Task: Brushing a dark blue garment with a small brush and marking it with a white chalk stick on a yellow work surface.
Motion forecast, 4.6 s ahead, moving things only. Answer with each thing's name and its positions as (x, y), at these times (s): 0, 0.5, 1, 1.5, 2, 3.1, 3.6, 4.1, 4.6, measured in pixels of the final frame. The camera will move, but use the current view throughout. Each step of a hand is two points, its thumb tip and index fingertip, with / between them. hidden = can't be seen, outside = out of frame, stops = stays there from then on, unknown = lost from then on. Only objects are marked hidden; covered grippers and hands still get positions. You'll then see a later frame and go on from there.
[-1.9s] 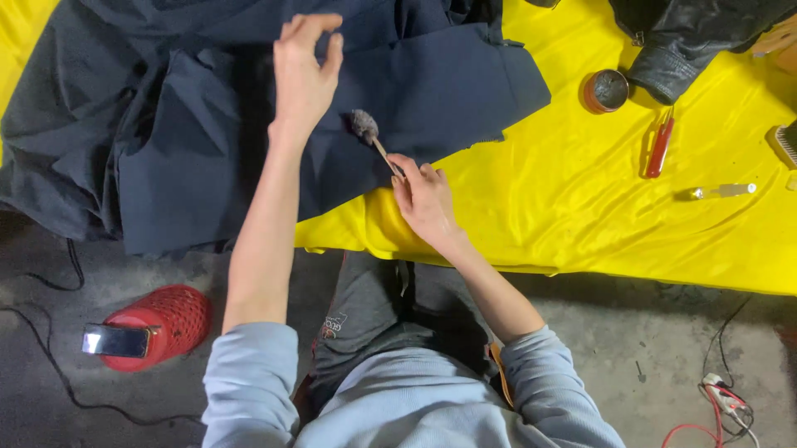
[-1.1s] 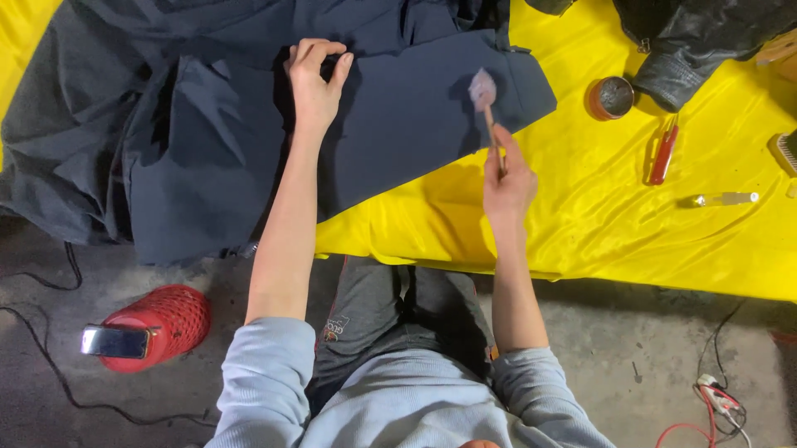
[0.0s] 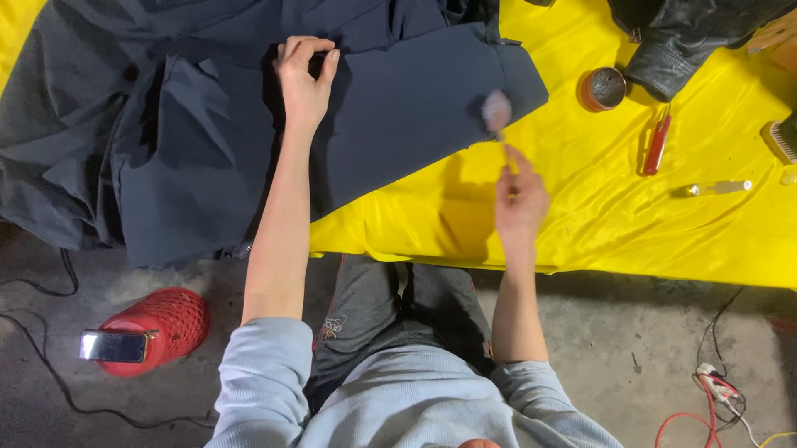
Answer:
wooden-handled swab brush with fluffy tip: (502, 139) (525, 152) (519, 134) (513, 102) (464, 94) (438, 72) (461, 91) (462, 114) (469, 131)
right hand: (506, 169)/(507, 149) (529, 178)/(531, 160) (523, 163)/(522, 145) (522, 133)/(523, 117) (477, 125)/(475, 106) (450, 104)/(451, 86) (470, 125)/(473, 107) (472, 149)/(471, 130) (477, 165)/(477, 147)

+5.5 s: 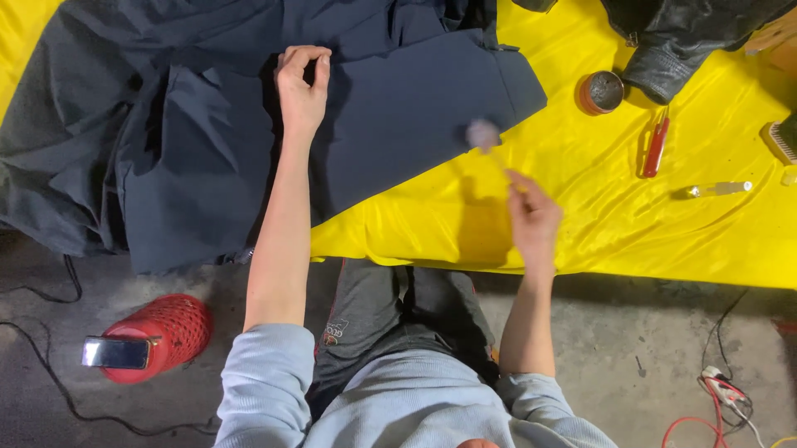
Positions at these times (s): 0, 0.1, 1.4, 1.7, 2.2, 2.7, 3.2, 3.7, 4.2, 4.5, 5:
wooden-handled swab brush with fluffy tip: (496, 158) (524, 152) (440, 109) (456, 83) (449, 74) (527, 76) (535, 76) (547, 101) (512, 102) (508, 97) (459, 103)
left hand: (322, 57)/(330, 55) (323, 56)/(330, 54) (324, 53)/(331, 51) (323, 55)/(329, 53) (320, 53)/(328, 53) (341, 86)/(351, 85) (346, 207)/(358, 178) (346, 223)/(353, 188) (355, 65)/(343, 47) (345, 67)/(333, 77) (349, 73)/(336, 81)
right hand: (511, 190)/(507, 175) (525, 183)/(526, 169) (456, 144)/(455, 125) (474, 111)/(471, 94) (467, 104)/(465, 88) (531, 102)/(529, 94) (537, 107)/(540, 95) (556, 127)/(556, 121) (515, 131)/(514, 124) (515, 131)/(517, 120) (474, 133)/(471, 118)

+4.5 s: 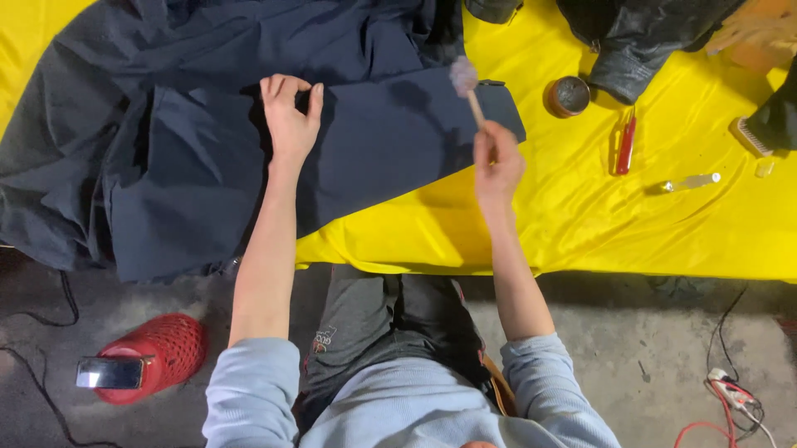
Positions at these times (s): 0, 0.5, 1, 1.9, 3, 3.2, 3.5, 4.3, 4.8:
wooden-handled swab brush with fluffy tip: (474, 105) (428, 112) (586, 113) (593, 117) (397, 130) (481, 114) (365, 159) (485, 142) (496, 151)
right hand: (483, 136)/(484, 125) (444, 139)/(441, 125) (588, 133)/(588, 124) (597, 136)/(598, 126) (419, 160)/(411, 143) (490, 144)/(488, 131) (388, 185)/(379, 171) (491, 177)/(490, 158) (500, 178)/(501, 165)

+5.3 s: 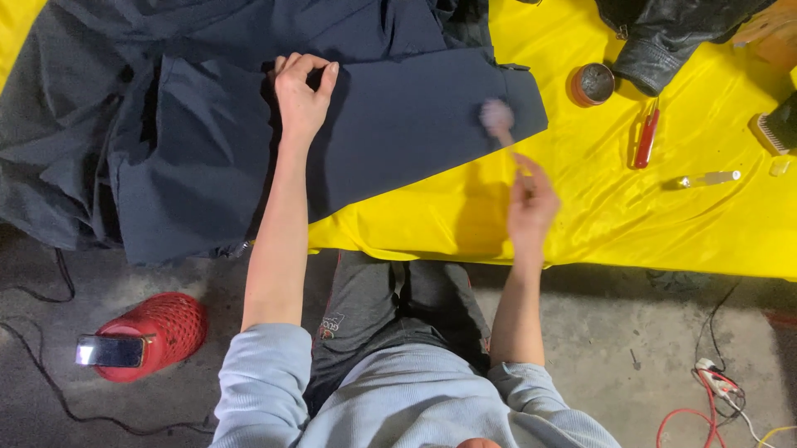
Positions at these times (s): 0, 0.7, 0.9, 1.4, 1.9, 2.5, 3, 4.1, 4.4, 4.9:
wooden-handled swab brush with fluffy tip: (508, 143) (515, 161) (419, 196) (409, 196) (388, 180) (378, 159) (380, 125) (599, 108) (596, 115) (596, 115)
right hand: (521, 177)/(517, 158) (533, 194)/(526, 175) (444, 213)/(434, 202) (432, 214)/(421, 202) (412, 207)/(399, 190) (406, 188)/(393, 168) (403, 160)/(391, 136) (587, 140)/(597, 121) (617, 131)/(626, 113) (757, 176)/outside

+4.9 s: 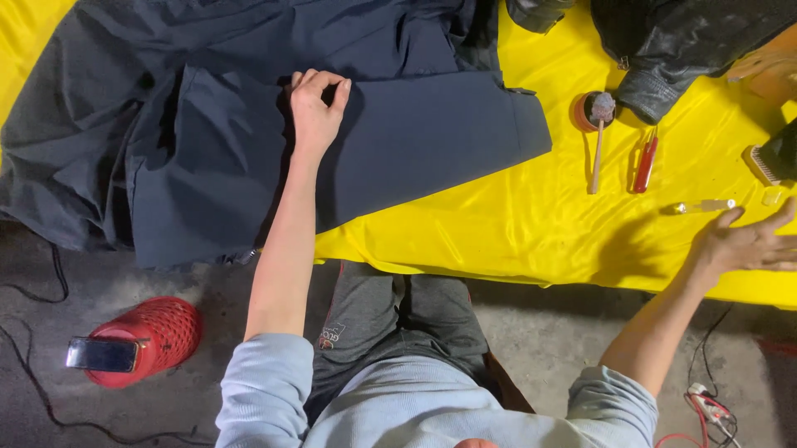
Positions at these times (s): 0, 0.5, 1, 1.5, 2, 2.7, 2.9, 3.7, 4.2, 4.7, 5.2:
small white-tipped spray tube: (705, 205) (703, 207) (691, 186) (667, 183) (699, 173) (517, 112) (516, 113) (406, 119) (422, 110) (520, 106) (406, 138)
right hand: (748, 206)/outside (694, 217)/(707, 216) (723, 188)/(754, 191) (673, 177)/(677, 172) (691, 167)/(705, 159) (510, 105)/(512, 93) (506, 107)/(512, 95) (393, 120)/(398, 100) (409, 109)/(417, 93) (509, 95)/(518, 88) (392, 142)/(397, 124)

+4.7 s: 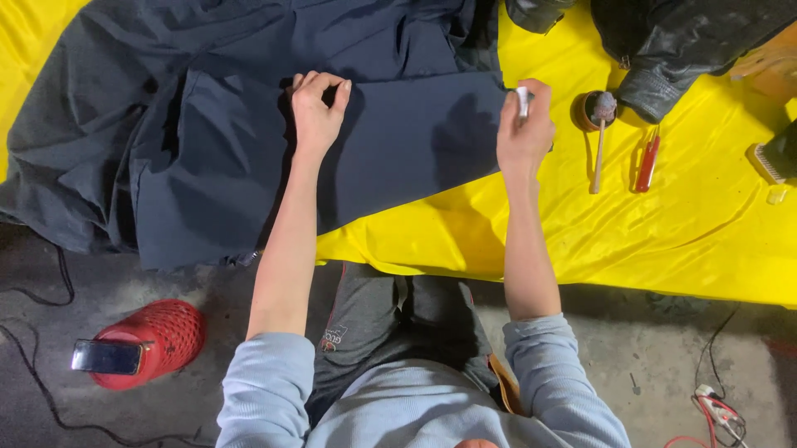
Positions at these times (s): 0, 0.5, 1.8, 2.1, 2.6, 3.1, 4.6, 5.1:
small white-tipped spray tube: (522, 103) (408, 137) (448, 185) (391, 193) (514, 139) (559, 150) (393, 116) (525, 99)
right hand: (511, 94)/(520, 87) (394, 142)/(399, 123) (431, 178)/(433, 171) (379, 193)/(381, 185) (499, 129)/(506, 124) (553, 137)/(559, 130) (382, 113)/(384, 105) (512, 86)/(518, 79)

